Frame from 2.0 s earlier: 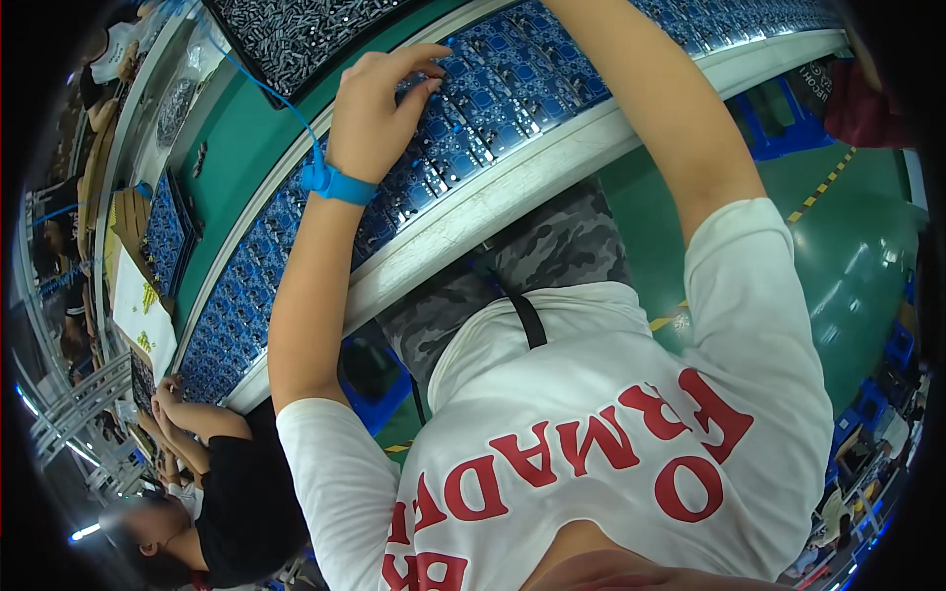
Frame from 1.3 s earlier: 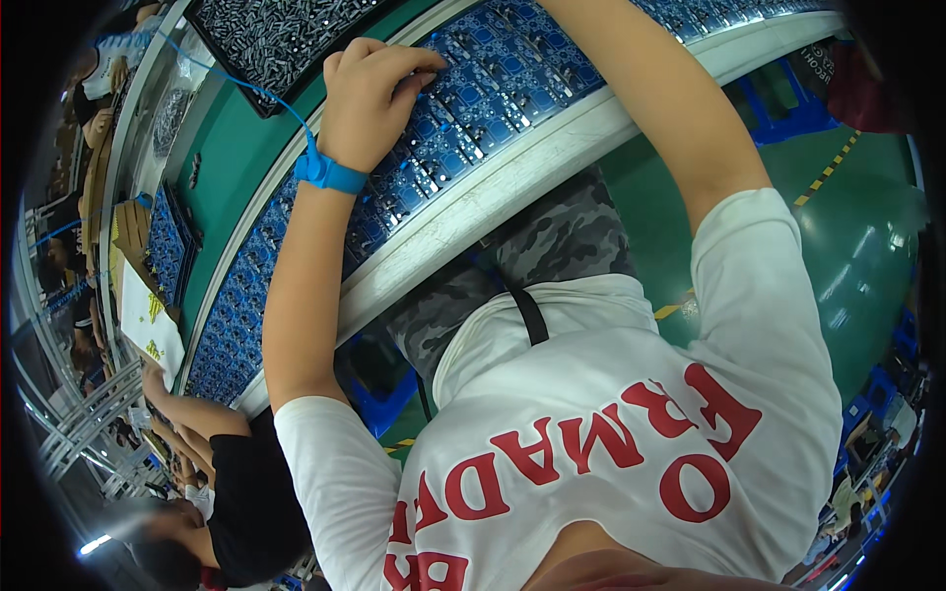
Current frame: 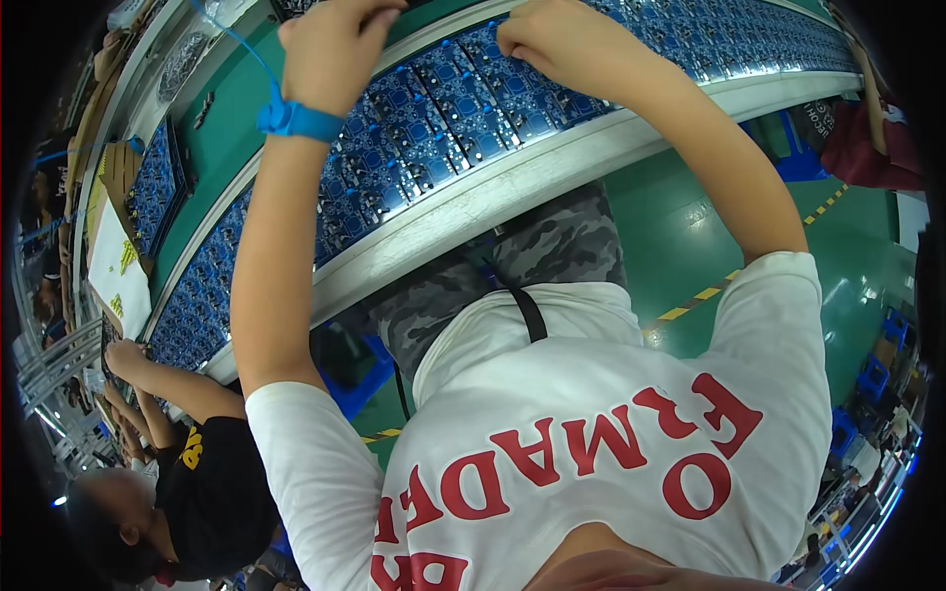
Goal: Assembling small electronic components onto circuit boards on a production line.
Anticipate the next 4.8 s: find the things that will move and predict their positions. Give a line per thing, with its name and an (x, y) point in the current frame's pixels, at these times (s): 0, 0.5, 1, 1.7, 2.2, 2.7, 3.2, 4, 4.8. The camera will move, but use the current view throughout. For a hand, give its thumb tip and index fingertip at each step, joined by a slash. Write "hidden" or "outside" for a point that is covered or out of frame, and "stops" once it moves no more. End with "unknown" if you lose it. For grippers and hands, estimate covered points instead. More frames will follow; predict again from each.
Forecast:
small black cylindrical capacitor: hidden (443, 42) (493, 90) (491, 99) (498, 99) hidden hidden hidden hidden
left hand: (391, 12)/outside (436, 46)/(442, 35) (473, 87)/(484, 79) (473, 92)/(492, 93) (482, 95)/(502, 90) (328, 15)/(324, 5) outside (426, 51)/(439, 37) (493, 135)/(521, 125)
right hand: (520, 45)/(523, 45) outside outside outside outside (532, 86)/(526, 81) (542, 83)/(533, 79) (535, 89)/(526, 74) outside

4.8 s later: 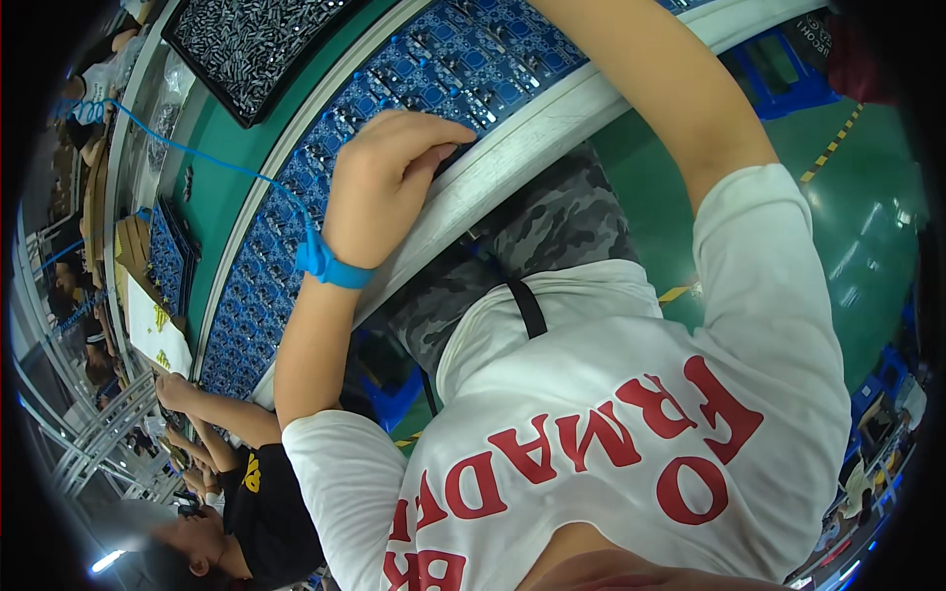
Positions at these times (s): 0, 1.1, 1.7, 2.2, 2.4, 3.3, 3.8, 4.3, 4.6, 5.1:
left hand: (436, 146)/(460, 128) (485, 148)/(486, 142) (440, 79)/(457, 63) (284, 54)/(284, 47) (282, 51)/(283, 44) (268, 59)/(281, 49) (272, 59)/(283, 50) unknown
right hand: outside outside outside (454, 24)/(448, 19) (454, 3)/outside (465, 5)/outside outside outside outside outside

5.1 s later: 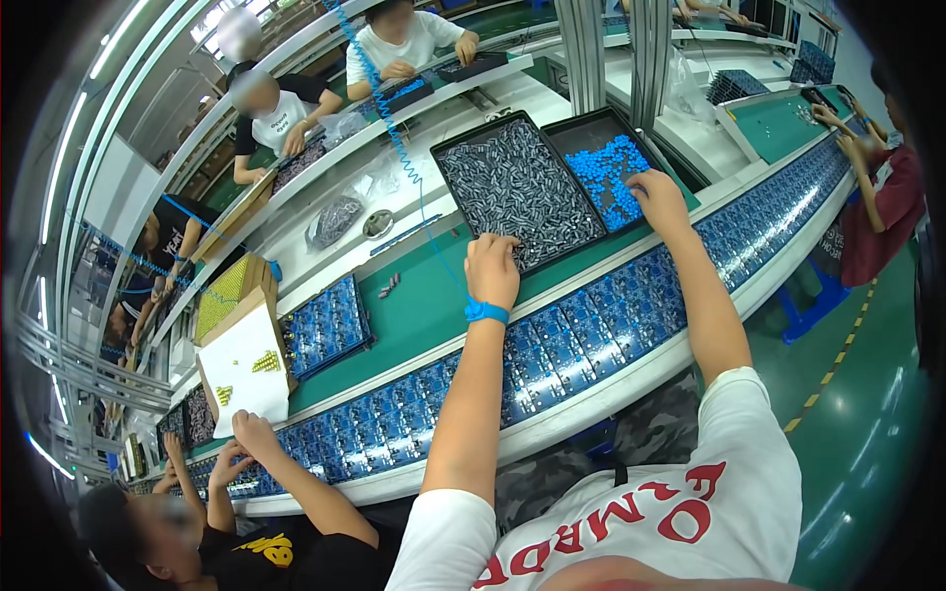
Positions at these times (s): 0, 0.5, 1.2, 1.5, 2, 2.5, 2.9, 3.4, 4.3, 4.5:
left hand: (508, 246)/(516, 243) (507, 249)/(512, 243) (547, 343)/(545, 335) (546, 350)/(547, 340) (545, 345)/(546, 336) (535, 338)/(535, 332) (542, 346)/(540, 338) stops
right hand: (636, 190)/(632, 183) (636, 180)/(631, 163) (563, 332)/(552, 323) (561, 338)/(553, 333) (559, 332)/(550, 324) (557, 332)/(546, 324) (558, 340)/(552, 332) stops

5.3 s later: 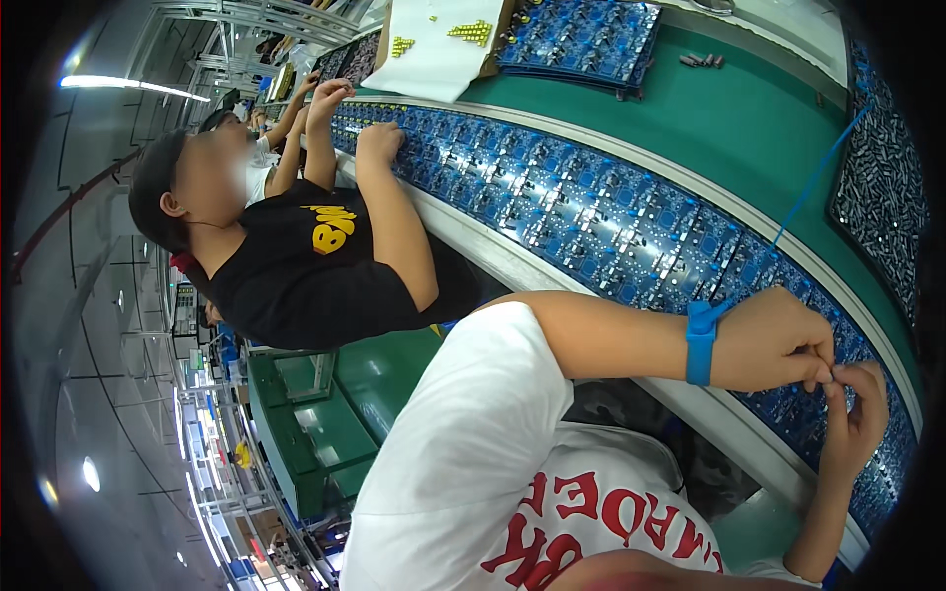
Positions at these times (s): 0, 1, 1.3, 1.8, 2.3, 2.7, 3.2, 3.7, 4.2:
left hand: (817, 379)/(814, 372) (822, 397)/(818, 383) (823, 399)/(819, 382) (824, 404)/(820, 387) (822, 399)/(819, 386) (821, 403)/(818, 387) (819, 405)/(819, 389) (818, 404)/(821, 386) (818, 396)/(824, 385)
right hand: (831, 385)/(838, 375) (837, 400)/(843, 387) (837, 405)/(847, 384) (843, 400)/(859, 375) (841, 397)/(848, 390) stops

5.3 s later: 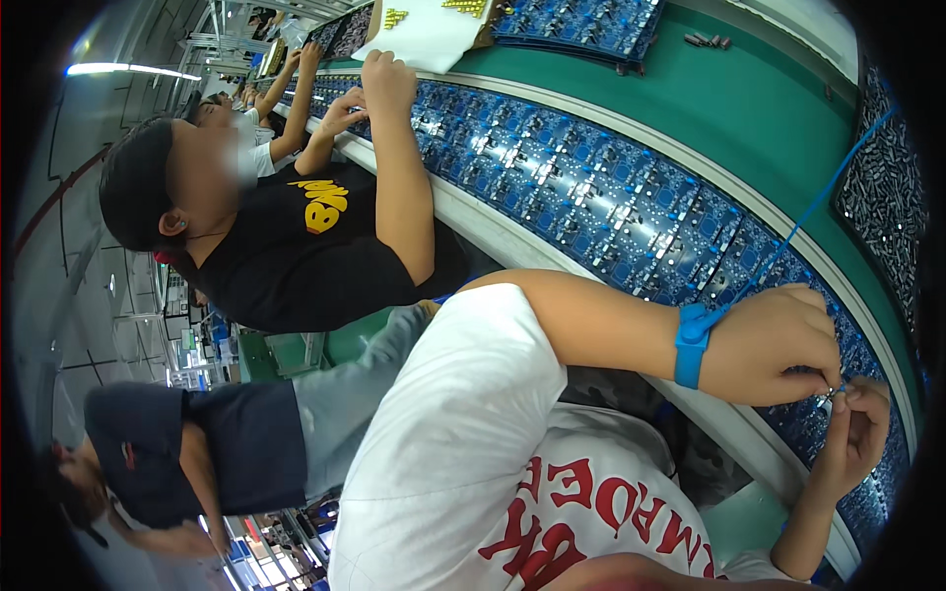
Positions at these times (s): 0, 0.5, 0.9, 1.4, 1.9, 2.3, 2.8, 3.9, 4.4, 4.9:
small black cylindrical capacitor: hidden hidden hidden hidden hidden (789, 363) (785, 358) (787, 348) stops
small blue electronic component: (843, 387) (835, 391) (838, 388) (835, 385) (819, 377) (802, 370) (800, 370) (803, 360) stops
left hand: (811, 399)/(820, 388) (810, 400)/(821, 388) (811, 396)/(819, 386) (810, 391)/(818, 381) (785, 373)/(801, 366) (778, 363)/(793, 354) (774, 362)/(787, 352) (777, 350)/(788, 341) stops
right hand: (839, 400)/(847, 399) (835, 405)/(841, 403) (835, 401)/(844, 400) (833, 400)/(839, 398) (804, 381)/(815, 381) (800, 380)/(809, 375) (799, 377)/(809, 373) stops

